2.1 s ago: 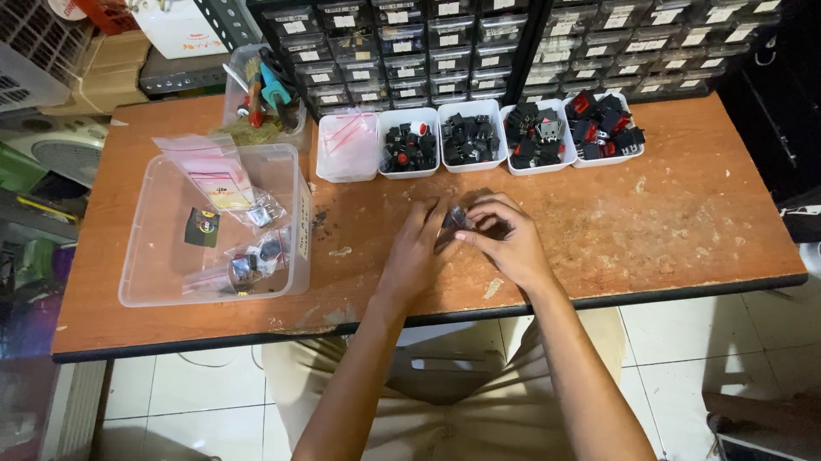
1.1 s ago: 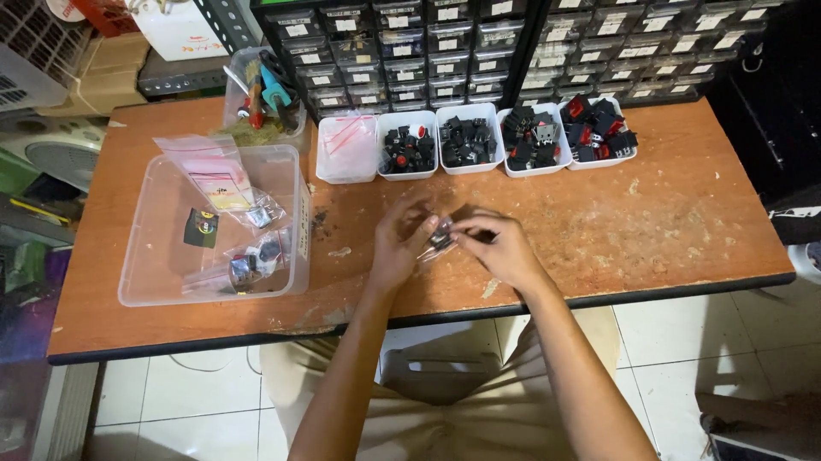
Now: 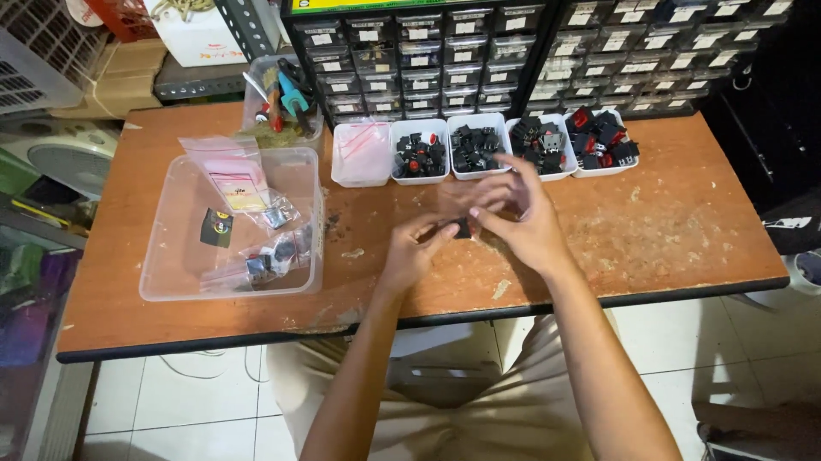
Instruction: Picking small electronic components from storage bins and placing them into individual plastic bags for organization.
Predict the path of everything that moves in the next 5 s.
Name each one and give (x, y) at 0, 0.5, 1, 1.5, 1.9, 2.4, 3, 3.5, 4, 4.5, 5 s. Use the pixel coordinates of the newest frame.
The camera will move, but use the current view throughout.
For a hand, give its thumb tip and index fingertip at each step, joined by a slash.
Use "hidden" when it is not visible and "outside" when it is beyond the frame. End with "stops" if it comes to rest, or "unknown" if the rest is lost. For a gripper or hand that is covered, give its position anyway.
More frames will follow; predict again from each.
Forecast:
small clear zip bag: (459, 209) (454, 214) (464, 222) (468, 226) (474, 216) (466, 221) (465, 224) (461, 228) (463, 232) (471, 225) (458, 234)
black rocker switch: (462, 228) (454, 226) (463, 237) (459, 241) (464, 240) (459, 236) (464, 240) (457, 245) (460, 242) (467, 242) (459, 248)
left hand: (460, 224)/(457, 213) (448, 219)/(447, 217) (462, 237)/(457, 222) (459, 231)/(459, 219) (460, 230)/(448, 205) (454, 232)/(442, 202) (466, 232)/(463, 225) (463, 231)/(461, 220) (460, 236)/(456, 218) (459, 237)/(456, 218) (468, 227)/(463, 216)
right hand: (471, 216)/(494, 156) (459, 235)/(459, 219) (460, 239)/(464, 216) (459, 237)/(462, 227) (468, 233)/(478, 201) (460, 238)/(464, 225) (467, 232)/(465, 221) (457, 240)/(458, 224) (459, 234)/(461, 222) (476, 223)/(480, 210) (463, 240)/(468, 219)

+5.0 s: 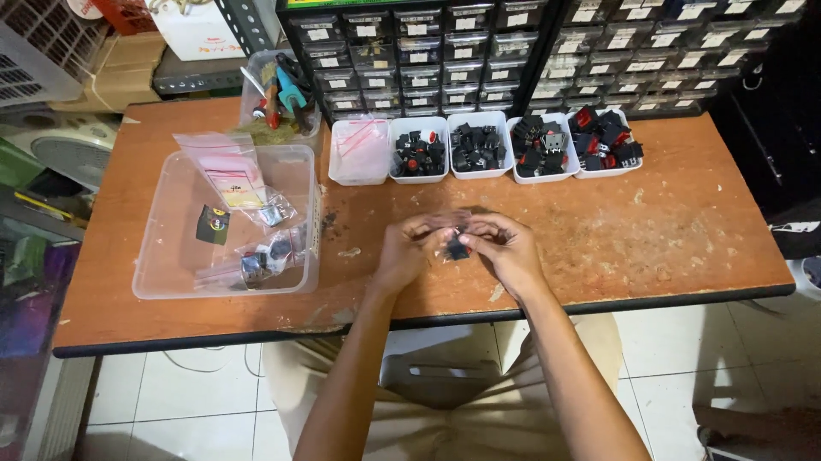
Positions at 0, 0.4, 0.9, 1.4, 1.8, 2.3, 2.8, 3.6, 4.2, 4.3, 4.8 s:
small clear zip bag: (455, 234) (455, 233) (455, 230) (458, 227) (453, 240) (459, 242) (448, 244) (442, 284) (458, 293) (456, 291) (428, 291)
black rocker switch: (457, 248) (452, 240) (453, 244) (457, 239) (454, 236) (457, 239) (448, 251) (445, 297) (460, 317) (458, 315) (432, 318)
left hand: (465, 228)/(461, 216) (456, 224)/(453, 215) (451, 221)/(450, 212) (454, 225)/(451, 216) (450, 227)/(451, 218) (452, 234)/(456, 223) (441, 228)/(441, 210) (428, 264)/(423, 245) (439, 261)/(444, 245) (436, 255)/(440, 240) (394, 249)/(408, 243)
right hand: (461, 240)/(466, 219) (459, 239)/(461, 226) (458, 244)/(458, 236) (467, 226)/(464, 229) (463, 232)/(461, 231) (457, 237)/(459, 232) (469, 222)/(462, 215) (455, 256)/(445, 250) (472, 251)/(471, 245) (469, 245)/(467, 242) (434, 248)/(424, 246)

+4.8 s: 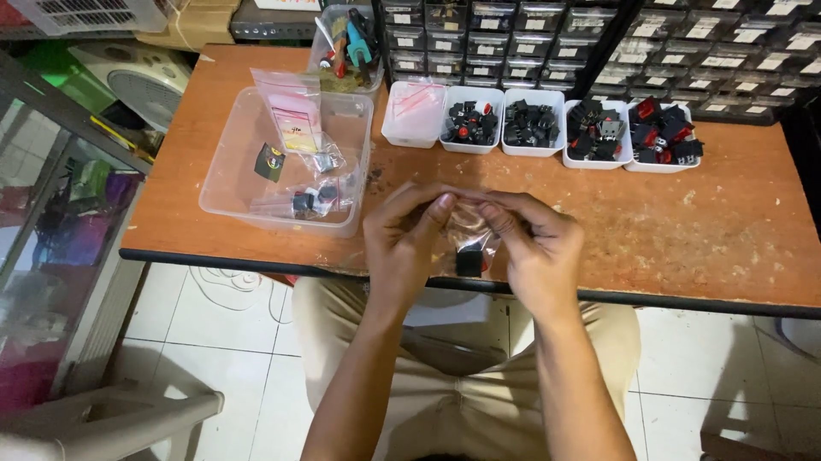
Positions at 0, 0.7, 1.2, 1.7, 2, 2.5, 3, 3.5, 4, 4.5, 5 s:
small clear zip bag: (471, 236) (395, 229) (351, 208) (335, 213) (374, 194) (427, 204) (397, 175) (293, 166) (309, 159) (325, 153) (325, 153)
black rocker switch: (470, 261) (398, 252) (355, 233) (340, 238) (388, 223) (424, 220) (396, 198) (296, 173) (312, 165) (327, 157) (327, 157)
left hand: (446, 191)/(460, 186) (367, 197)/(384, 199) (315, 184)/(330, 181) (285, 203)/(304, 190) (361, 219)/(354, 159) (401, 207)/(399, 193) (365, 176)/(361, 160) (280, 161)/(275, 155) (402, 133)/(396, 124) (426, 137)/(437, 134) (407, 105)/(423, 95)
right hand: (483, 198)/(473, 194) (400, 201)/(400, 200) (365, 186)/(367, 193) (361, 194)/(363, 190) (403, 174)/(392, 169) (428, 197)/(428, 186) (412, 170)/(410, 162) (524, 162)/(521, 151) (526, 153)/(517, 138) (562, 125)/(549, 105) (614, 139)/(612, 121)

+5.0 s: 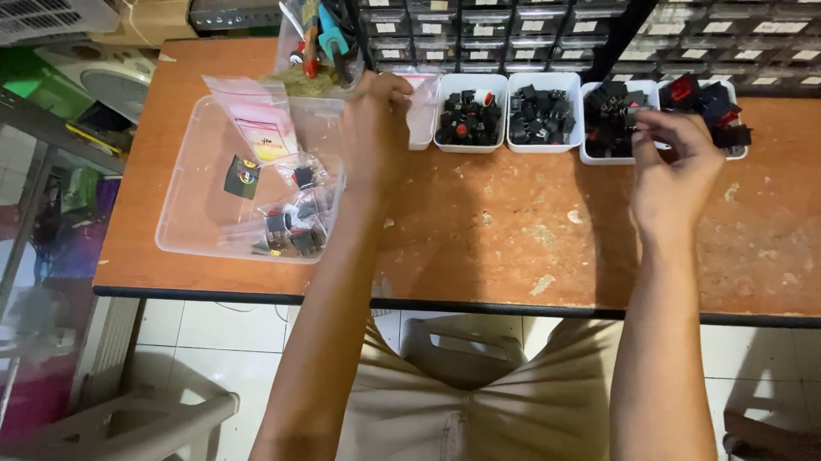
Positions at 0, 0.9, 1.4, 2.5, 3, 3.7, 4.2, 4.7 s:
small clear zip bag: hidden hidden (424, 121) (518, 206) (535, 213) (531, 206) (516, 189) (518, 201)
left hand: (391, 106)/(408, 94) (428, 140)/(405, 137) (399, 142)/(399, 124) (497, 194)/(497, 184) (520, 209)/(513, 198) (523, 233)/(523, 196) (499, 207)/(488, 160) (532, 216)/(523, 201)
right hand: (640, 133)/(638, 112) (528, 190)/(522, 172) (432, 144)/(430, 129) (544, 189)/(544, 184) (518, 205)/(528, 195) (568, 178)/(560, 180) (549, 189)/(540, 187) (521, 210)/(523, 206)

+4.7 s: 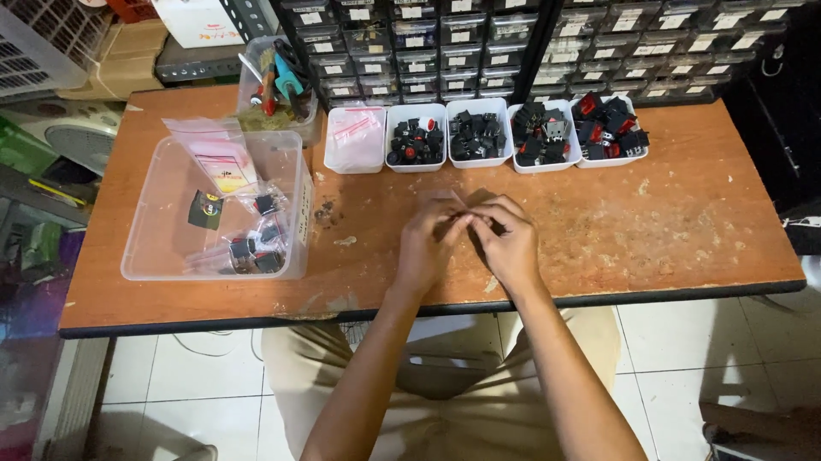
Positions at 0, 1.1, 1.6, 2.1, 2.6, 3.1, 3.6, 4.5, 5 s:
small clear zip bag: (462, 209) (456, 218) (453, 211) (452, 203) (451, 213) (451, 223) (452, 206) (459, 216) (451, 209)
left hand: (476, 220)/(466, 209) (455, 224)/(443, 219) (452, 220)/(441, 195) (442, 211)/(434, 208) (461, 224)/(468, 202) (443, 204)/(444, 205) (446, 223)/(427, 207) (485, 236)/(460, 209) (474, 219)/(444, 174)
right hand: (466, 216)/(466, 212) (466, 221)/(469, 225) (453, 223)/(459, 228) (461, 232)/(458, 230) (455, 236)/(457, 221) (460, 232)/(458, 232) (470, 218)/(467, 213) (529, 161)/(532, 149) (532, 151)/(539, 136)

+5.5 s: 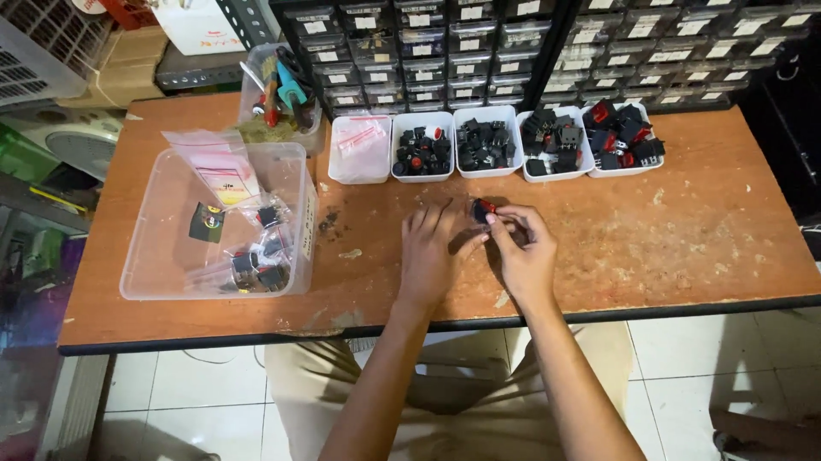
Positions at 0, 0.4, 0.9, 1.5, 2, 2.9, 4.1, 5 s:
small clear zip bag: (467, 220) (471, 227) (463, 240) (451, 241) (452, 238) (456, 230) (457, 256) (470, 236)
black and red rocker switch: (484, 210) (485, 218) (477, 226) (464, 234) (462, 231) (474, 226) (470, 231) (466, 251)
left hand: (484, 240)/(461, 201) (483, 244)/(463, 208) (462, 226)/(465, 223) (450, 224)/(449, 209) (451, 223)/(448, 211) (460, 229)/(457, 216) (467, 235)/(463, 217) (464, 232)/(460, 210)
right hand: (489, 217)/(499, 209) (492, 224)/(500, 213) (482, 230)/(490, 218) (468, 240)/(470, 230) (471, 237)/(468, 231) (475, 235)/(485, 217) (478, 240)/(481, 227) (488, 227)/(488, 222)

